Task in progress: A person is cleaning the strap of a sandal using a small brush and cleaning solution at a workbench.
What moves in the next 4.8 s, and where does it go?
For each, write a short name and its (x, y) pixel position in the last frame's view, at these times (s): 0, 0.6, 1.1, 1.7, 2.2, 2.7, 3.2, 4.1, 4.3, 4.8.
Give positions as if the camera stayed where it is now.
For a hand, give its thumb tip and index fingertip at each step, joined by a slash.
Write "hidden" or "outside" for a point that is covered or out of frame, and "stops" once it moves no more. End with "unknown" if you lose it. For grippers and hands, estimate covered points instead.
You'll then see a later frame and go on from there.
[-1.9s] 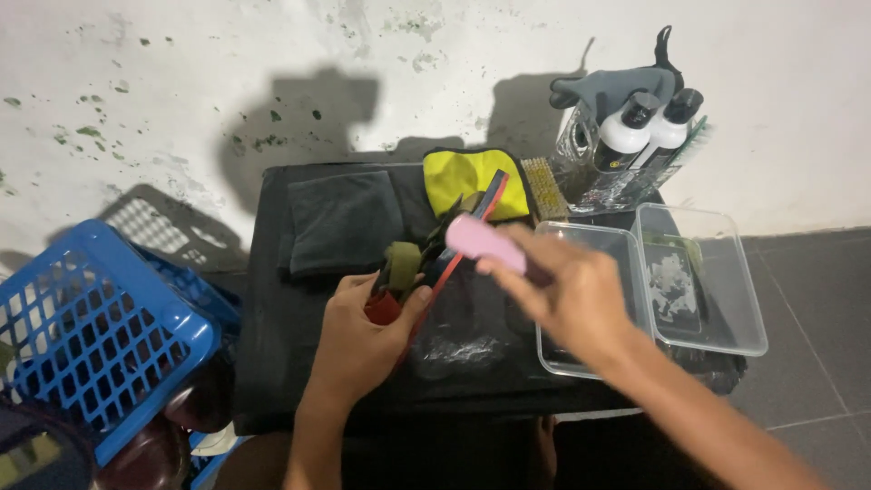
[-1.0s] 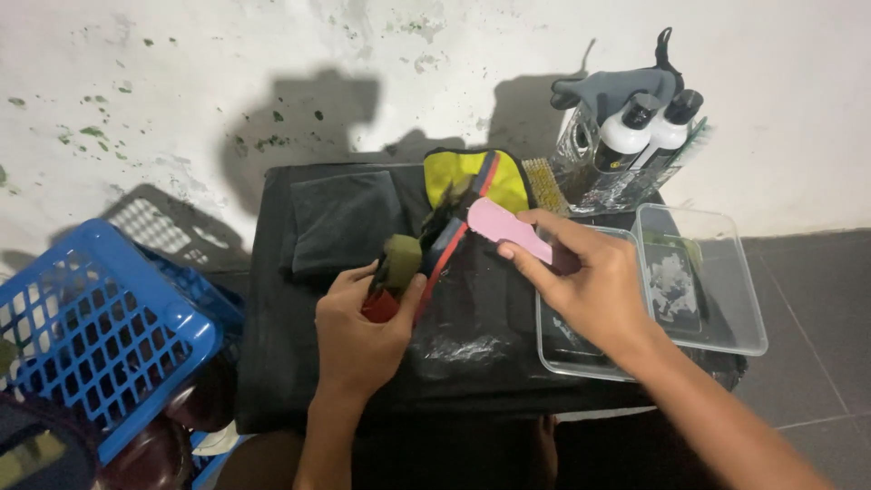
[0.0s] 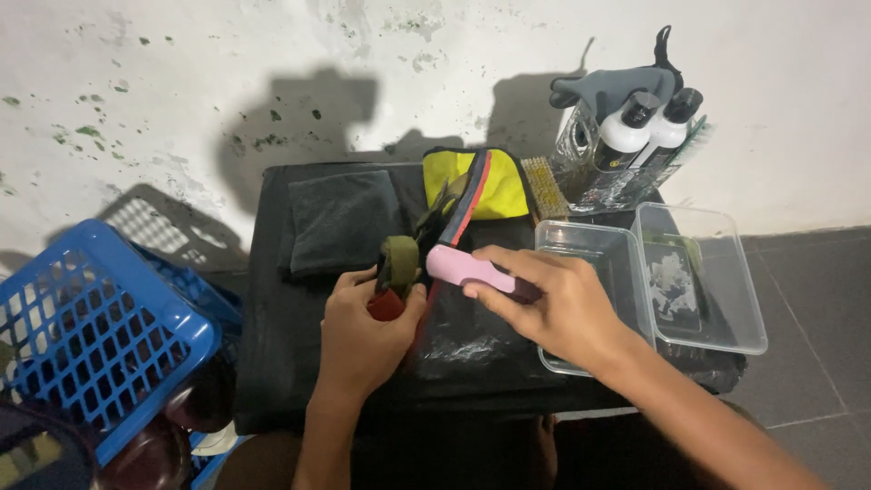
small pink brush: (480, 275) (483, 270) (495, 248) (479, 270) (496, 243) (473, 276) (480, 258) (489, 248) (492, 240) (504, 225)
left hand: (424, 291)/(406, 299) (423, 288)/(411, 310) (425, 289)/(409, 306) (421, 288)/(409, 310) (424, 289)/(410, 310) (426, 289)/(410, 306) (425, 291)/(410, 306) (431, 291)/(415, 307) (430, 294)/(412, 308) (429, 296)/(418, 315)
right hand: (473, 289)/(473, 255) (476, 290)/(478, 258) (491, 268)/(494, 234) (473, 291)/(471, 259) (488, 258)/(494, 225) (465, 295)/(468, 260) (471, 279)/(473, 245) (479, 269)/(488, 237) (483, 260)/(491, 229) (497, 240)/(509, 198)

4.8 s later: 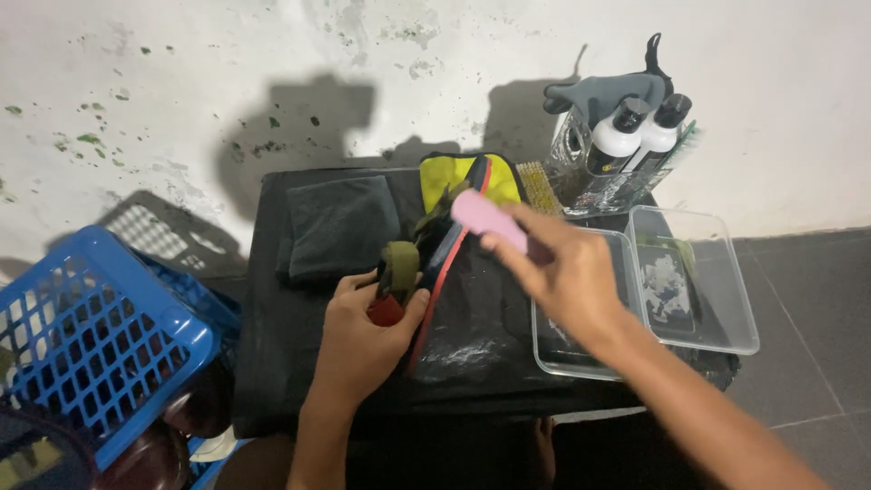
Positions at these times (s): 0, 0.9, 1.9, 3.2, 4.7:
small pink brush: (498, 227) (469, 273) (476, 274) (473, 291) (486, 281)
left hand: (426, 298)/(415, 316) (430, 294)/(412, 306) (421, 310)/(411, 315) (419, 310)/(403, 333) (403, 298)/(401, 328)
right hand: (491, 241)/(502, 200) (463, 293)/(466, 259) (472, 296)/(474, 264) (464, 310)/(467, 263) (481, 296)/(485, 264)

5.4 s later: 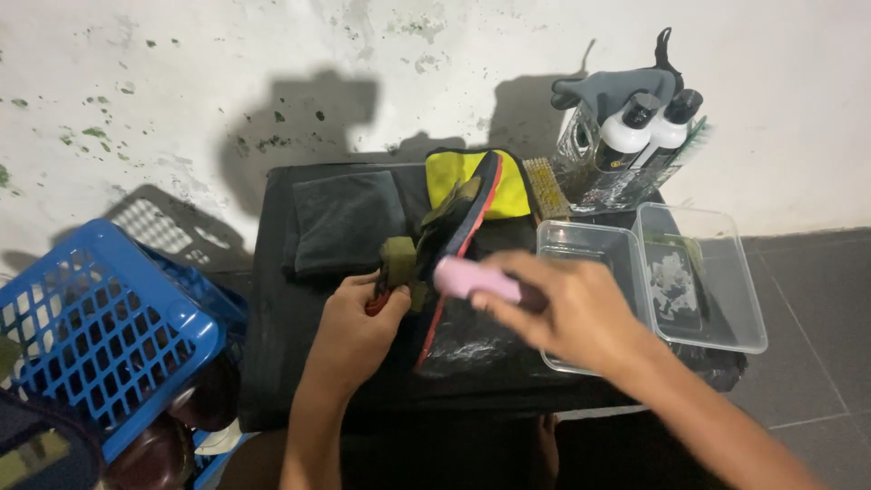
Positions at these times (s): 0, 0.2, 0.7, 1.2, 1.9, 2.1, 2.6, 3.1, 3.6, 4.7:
small pink brush: (487, 284) (479, 312) (483, 288) (495, 259) (497, 268) (481, 306) (502, 271) (481, 308) (491, 283) (501, 247)
right hand: (488, 305)/(481, 277) (475, 333)/(466, 309) (480, 312)/(471, 281) (494, 283)/(493, 249) (493, 289)/(490, 254) (473, 327)/(465, 293) (499, 288)/(495, 253) (470, 336)/(463, 298) (484, 307)/(480, 271) (495, 267)/(497, 234)

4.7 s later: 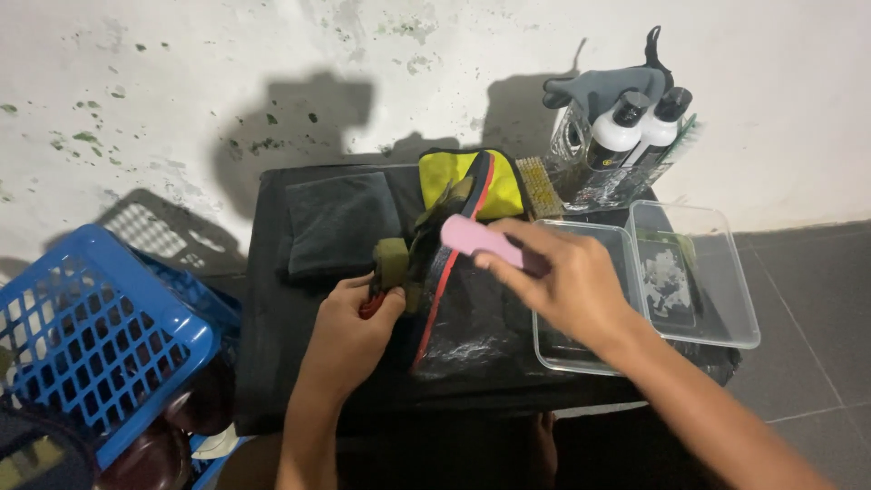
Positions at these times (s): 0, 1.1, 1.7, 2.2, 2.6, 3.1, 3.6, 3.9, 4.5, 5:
small pink brush: (493, 245) (499, 226) (486, 247) (508, 218) (484, 266) (471, 302) (479, 281) (481, 286) (461, 331) (475, 296)
left hand: (406, 294)/(396, 332) (405, 295)/(398, 330) (405, 295)/(398, 325) (408, 298)/(394, 336) (406, 295)/(396, 332) (407, 294)/(394, 330) (403, 293)/(397, 329) (405, 295)/(394, 334) (400, 291)/(404, 318) (399, 292)/(405, 316)
right hand: (486, 265)/(488, 233) (492, 245)/(500, 212) (481, 271)/(482, 240) (503, 242)/(508, 208) (478, 290)/(474, 255) (463, 327)/(454, 296) (471, 305)/(460, 270) (471, 310)/(463, 276) (453, 355)/(445, 318) (467, 311)/(458, 280)

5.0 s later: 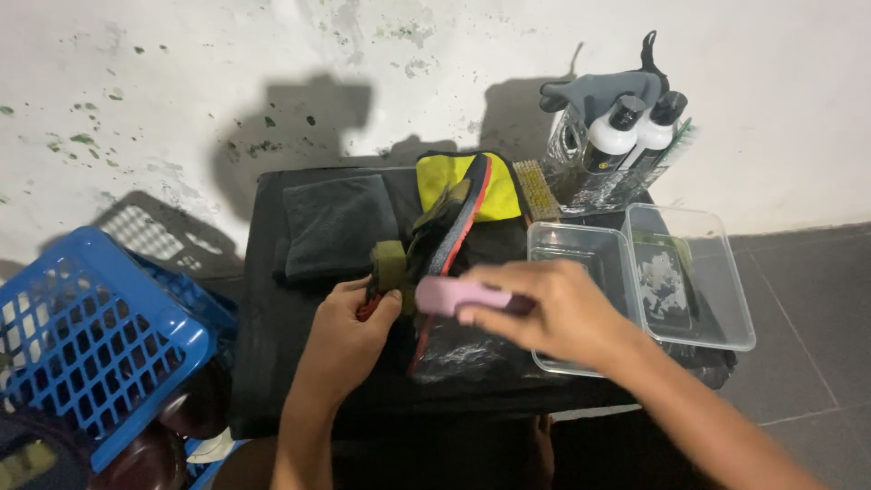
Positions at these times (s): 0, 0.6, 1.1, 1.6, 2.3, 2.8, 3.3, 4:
small pink brush: (472, 298) (455, 339) (461, 331) (483, 288) (477, 289) (481, 282) (469, 308) (470, 290)
left hand: (396, 294)/(402, 319) (395, 293)/(401, 319) (398, 294)/(403, 314) (396, 294)/(391, 333) (396, 296)/(396, 323) (397, 295)/(401, 317) (398, 295)/(406, 316) (402, 295)/(391, 331)
right hand: (464, 314)/(455, 282) (447, 363)/(435, 327) (455, 350)/(441, 320) (472, 310)/(470, 278) (471, 309)/(461, 279) (472, 302)/(460, 278) (458, 332)/(448, 292) (459, 309)/(455, 273)

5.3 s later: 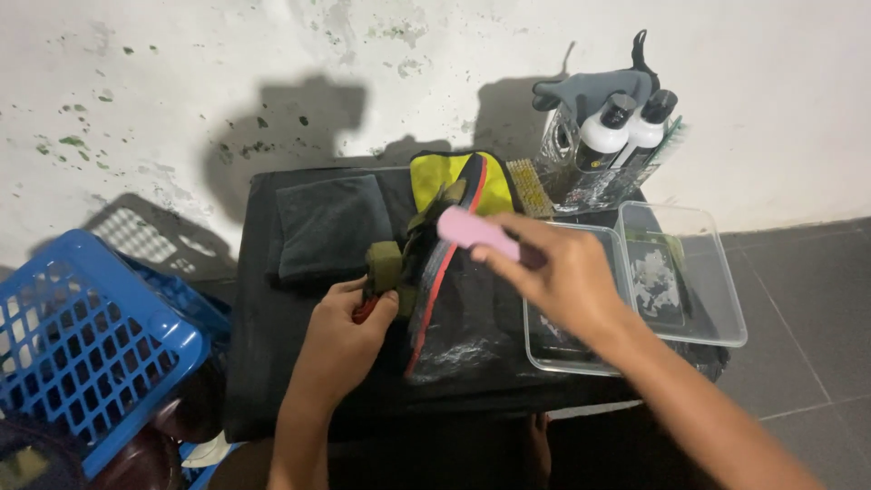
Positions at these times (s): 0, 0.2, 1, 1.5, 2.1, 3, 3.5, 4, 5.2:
small pink brush: (489, 237) (469, 267) (476, 263) (474, 281) (455, 341) (460, 333) (439, 371) (451, 336) (484, 271)
left hand: (395, 296)/(386, 336) (394, 297)/(390, 332) (398, 297)/(395, 331) (397, 298)/(397, 328) (395, 297)/(398, 329) (396, 297)/(393, 335) (395, 295)/(400, 315) (395, 297)/(400, 320) (396, 299)/(383, 342)
right hand: (484, 255)/(485, 213) (464, 289)/(462, 247) (470, 282)/(469, 246) (465, 300)/(463, 268) (446, 359)/(441, 331) (455, 350)/(444, 318) (431, 389)/(424, 356) (446, 354)/(433, 329) (475, 290)/(471, 253)

